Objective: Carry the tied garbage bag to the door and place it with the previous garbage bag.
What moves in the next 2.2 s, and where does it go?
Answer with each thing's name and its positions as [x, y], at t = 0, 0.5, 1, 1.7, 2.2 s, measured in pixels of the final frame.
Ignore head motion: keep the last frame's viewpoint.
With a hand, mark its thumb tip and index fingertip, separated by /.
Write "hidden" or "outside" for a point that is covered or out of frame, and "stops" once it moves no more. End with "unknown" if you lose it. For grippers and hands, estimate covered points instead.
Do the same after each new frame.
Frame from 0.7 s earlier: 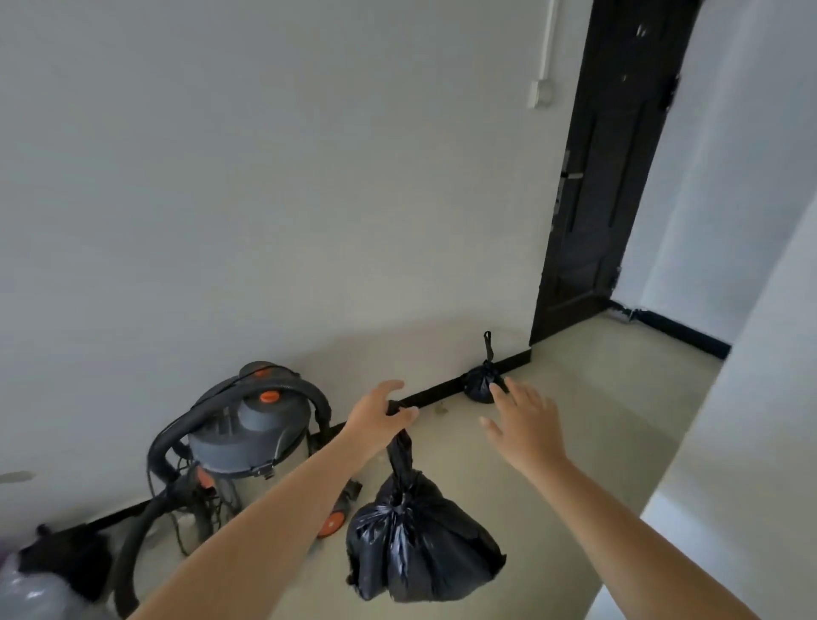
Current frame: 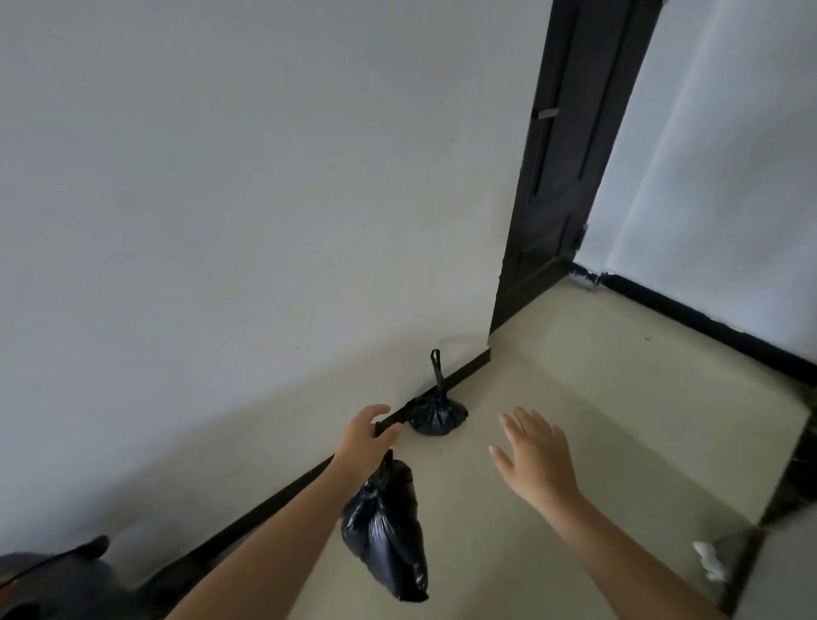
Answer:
tied black garbage bag: [387, 527] [470, 361] [481, 308] [419, 376] [414, 373]
left hand: [399, 425]/[390, 408] [465, 316]/[460, 316] [474, 311]/[475, 307] [419, 359]/[416, 362] [423, 370]/[412, 373]
right hand: [491, 448]/[509, 457] [522, 330]/[531, 336] [505, 319]/[515, 322] [459, 354]/[461, 358] [449, 349]/[451, 349]

